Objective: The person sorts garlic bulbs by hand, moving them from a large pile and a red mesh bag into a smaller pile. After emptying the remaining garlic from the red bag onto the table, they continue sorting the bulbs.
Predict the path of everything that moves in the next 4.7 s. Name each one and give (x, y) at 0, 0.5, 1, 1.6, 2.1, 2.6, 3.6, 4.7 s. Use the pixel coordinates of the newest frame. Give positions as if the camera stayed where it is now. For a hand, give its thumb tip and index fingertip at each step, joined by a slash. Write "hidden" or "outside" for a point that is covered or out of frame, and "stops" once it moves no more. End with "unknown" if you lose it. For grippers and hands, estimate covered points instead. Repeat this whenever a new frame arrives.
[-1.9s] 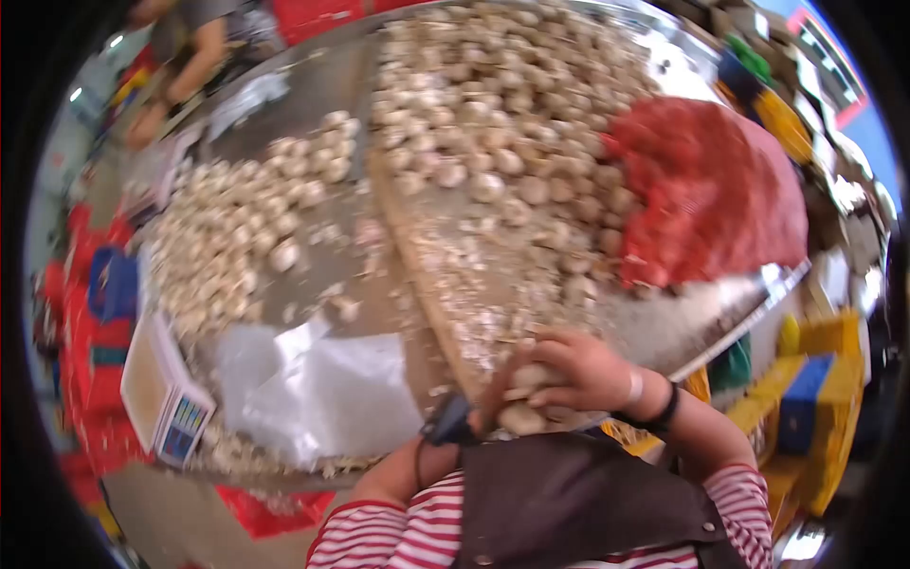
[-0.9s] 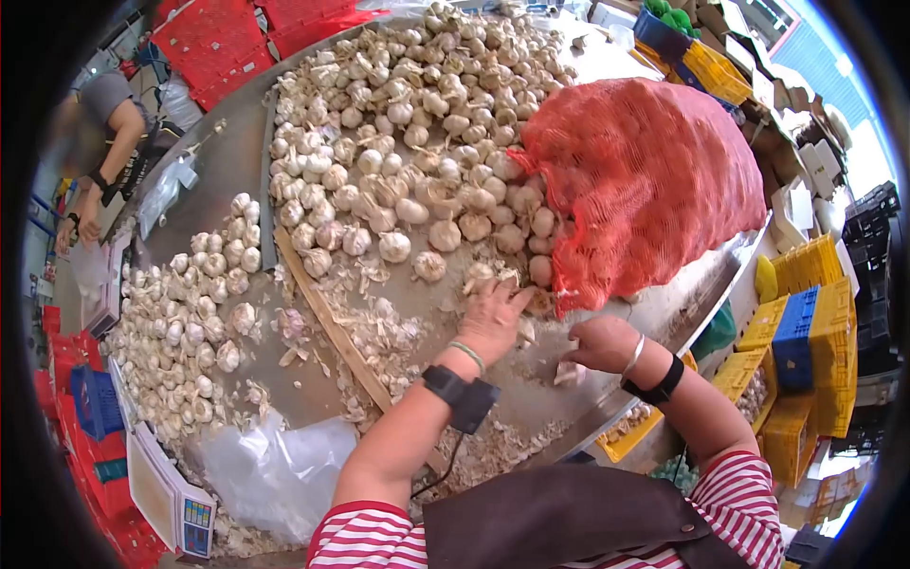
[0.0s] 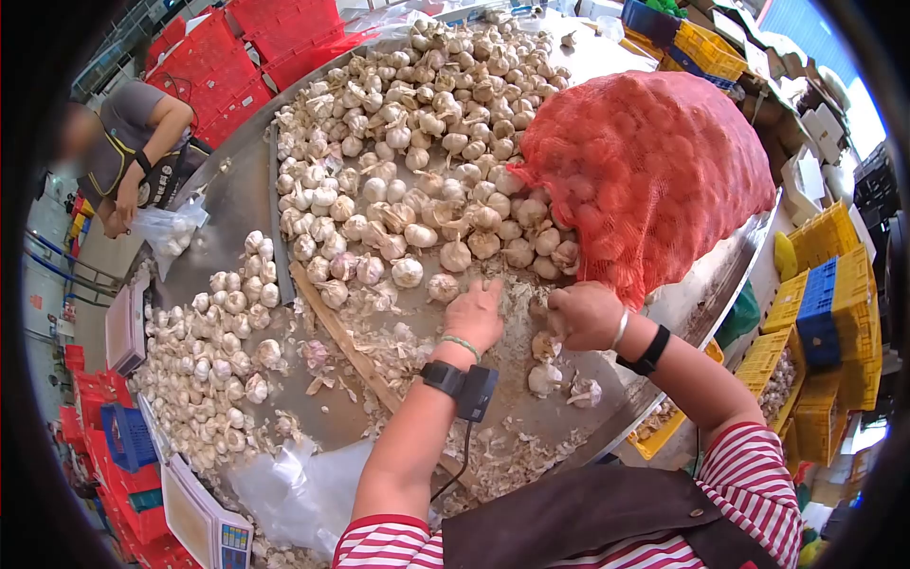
handful of garlic bulbs: (474, 351) (470, 354) (481, 417) (449, 431) hidden hidden hidden hidden
heap of garlic bulbs: (441, 149) (441, 149) (441, 149) (441, 149) (441, 149) (441, 149) (477, 138) (494, 342)
left hand: (497, 317)/(495, 285) (429, 331)/(472, 314) (434, 381)/(488, 379) (396, 410)/(453, 398) (216, 377)/(206, 379) (438, 247)/(408, 220) (452, 111)/(432, 97) (489, 319)/(468, 273)
right hand: (564, 329)/(559, 306) (520, 260)/(523, 253) (517, 278)/(511, 265) (476, 415)/(458, 372) (606, 369)/(599, 350) (626, 124)/(611, 93) (522, 107)/(508, 94) (494, 311)/(479, 278)

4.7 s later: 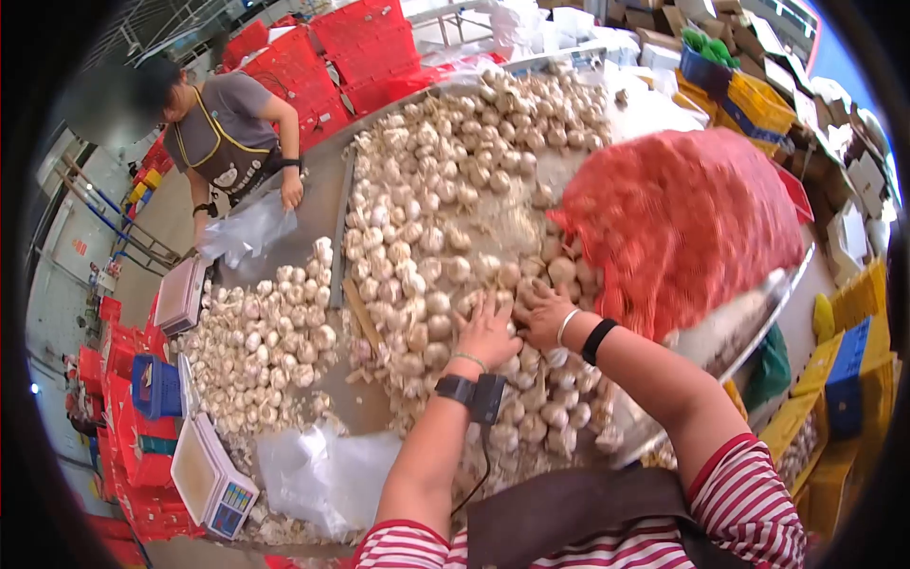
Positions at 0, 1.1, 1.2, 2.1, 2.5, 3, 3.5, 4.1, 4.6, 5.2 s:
heap of garlic bulbs: (519, 363) (511, 396) (493, 385) stops
handful of garlic bulbs: hidden hidden hidden (459, 446) (347, 382) hidden hidden hidden hidden hidden
garlic bulb: hidden hidden (572, 443) (516, 379) hidden hidden hidden hidden hidden hidden
handful of garlic bulbs: hidden hidden hidden hidden hidden (478, 335) (438, 350) (421, 413) hidden hidden
garlic bulb: hidden hidden hidden hidden (503, 321) (536, 288) hidden hidden hidden hidden
left hand: (517, 341)/(505, 300) (463, 358)/(445, 329) (473, 370)/(462, 343) (452, 402)/(481, 405) (331, 365)/(344, 359) (468, 347)/(477, 334) (445, 355)/(447, 339) (381, 388)/(424, 380) (392, 382)/(384, 369) (369, 405)/(385, 385)
right hand: (522, 335)/(514, 306) (570, 453)/(581, 401) (576, 449)/(579, 402) (526, 385)/(520, 362) (508, 329)/(501, 314) (541, 289)/(528, 276) (533, 332)/(529, 324) (447, 391)/(440, 350) (485, 350)/(485, 335) (516, 355)/(522, 343)

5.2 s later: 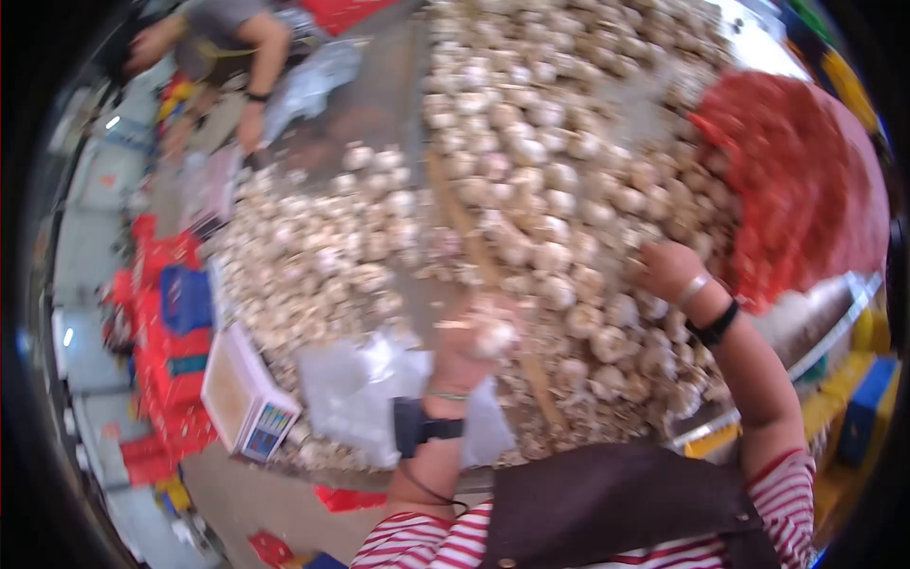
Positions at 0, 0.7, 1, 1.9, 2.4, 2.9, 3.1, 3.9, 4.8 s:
left hand: (476, 329)/(497, 299) (424, 311)/(487, 293) (299, 263)/(288, 260) (570, 326)/(570, 288) unknown
right hand: (642, 273)/(648, 260) (604, 354)/(597, 290) (673, 309)/(677, 279) (611, 317)/(615, 285) unknown

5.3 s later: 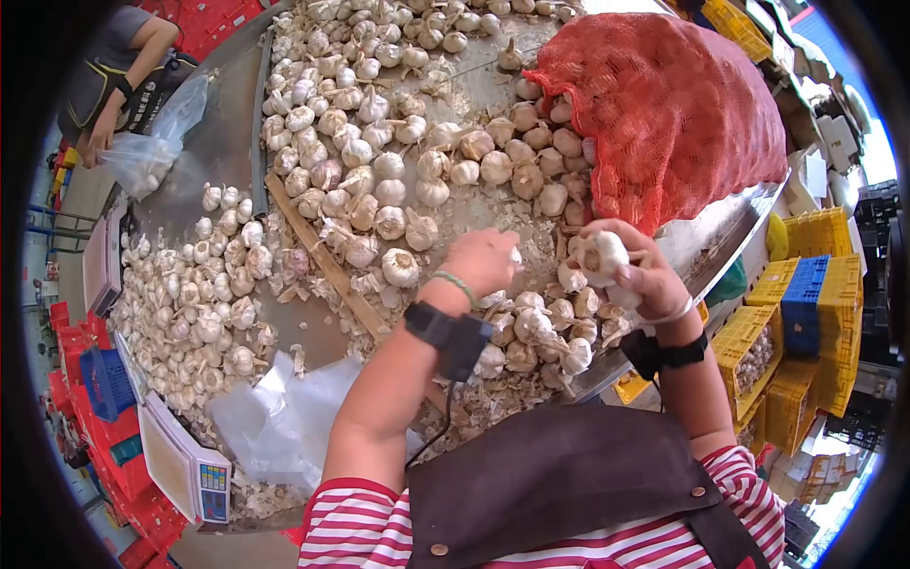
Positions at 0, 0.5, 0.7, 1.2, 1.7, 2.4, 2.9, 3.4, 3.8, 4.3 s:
handful of garlic bulbs: (509, 257) (485, 440) (446, 416) hidden hidden hidden hidden hidden hidden hidden
handful of garlic bulbs: hidden hidden hidden hidden (408, 329) (451, 361) (468, 437) (210, 355) hidden hidden
garlic bulb: hidden hidden hidden (531, 329) (656, 302) hidden hidden hidden hidden hidden
garlic bulb: hidden hidden hidden hidden hidden hidden hidden hidden (575, 353) (655, 335)
left hand: (511, 264)/(511, 244) (444, 377)/(512, 358) (380, 383)/(463, 377) (380, 335)/(373, 316) (422, 341)/(418, 317) (488, 382)/(493, 358) (427, 389)/(507, 397) (209, 364)/(191, 355) (495, 369)/(496, 349) (497, 343)/(495, 328)
right hand: (612, 272)/(581, 235) (502, 460)/(465, 399) (522, 419)/(510, 362) (542, 346)/(530, 313) (684, 326)/(643, 253) (542, 311)/(534, 292) (484, 463)/(447, 412) (610, 342)/(612, 307) (571, 371)/(571, 337) (682, 343)/(645, 302)

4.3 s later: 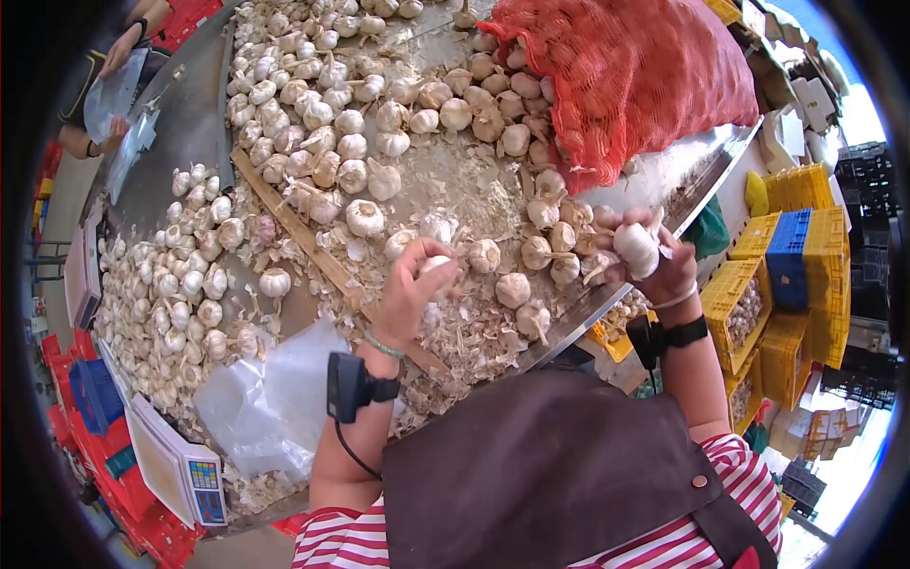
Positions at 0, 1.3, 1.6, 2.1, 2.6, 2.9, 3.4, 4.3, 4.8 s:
handful of garlic bulbs: (437, 272) (299, 311) (176, 265) hidden hidden hidden hidden hidden hidden
handful of garlic bulbs: hidden hidden hidden hidden hidden hidden (407, 152) (680, 294) (638, 335)
left hand: (466, 275)/(464, 263) (245, 322)/(297, 260) (164, 260)/(172, 250) (357, 192)/(313, 167) (343, 197)/(313, 167) (342, 197)/(312, 169) (342, 199)/(306, 178) (415, 227)/(386, 196) (409, 269)/(380, 232)
right hand: (666, 251)/(619, 215) (383, 212)/(365, 164) (396, 122)/(373, 99) (407, 154)/(402, 148) (366, 69)/(358, 59) (361, 79)/(361, 75) (414, 160)/(407, 146) (701, 289)/(682, 271) (653, 317)/(645, 317)

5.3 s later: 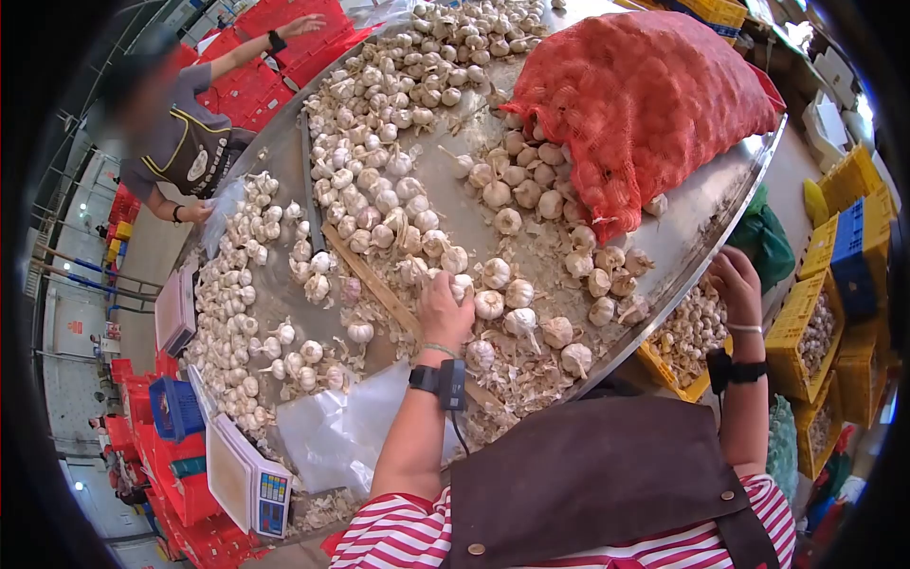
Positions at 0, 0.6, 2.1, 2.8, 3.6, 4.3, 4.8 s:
handful of garlic bulbs: (459, 287) (480, 303) (399, 363) hidden hidden hidden hidden
handful of garlic bulbs: hidden hidden hidden hidden hidden (486, 285) (437, 368)
left hand: (465, 297)/(449, 276) (471, 314)/(475, 300) (351, 348)/(416, 323) (412, 268)/(407, 256) (476, 212)/(469, 195) (470, 264)/(491, 254) (404, 361)/(446, 340)
right hand: (720, 261)/(717, 252) (504, 280)/(489, 269) (514, 309)/(502, 281) (544, 221)/(544, 207) (515, 192)/(510, 185) (524, 241)/(508, 208) (516, 339)/(488, 309)

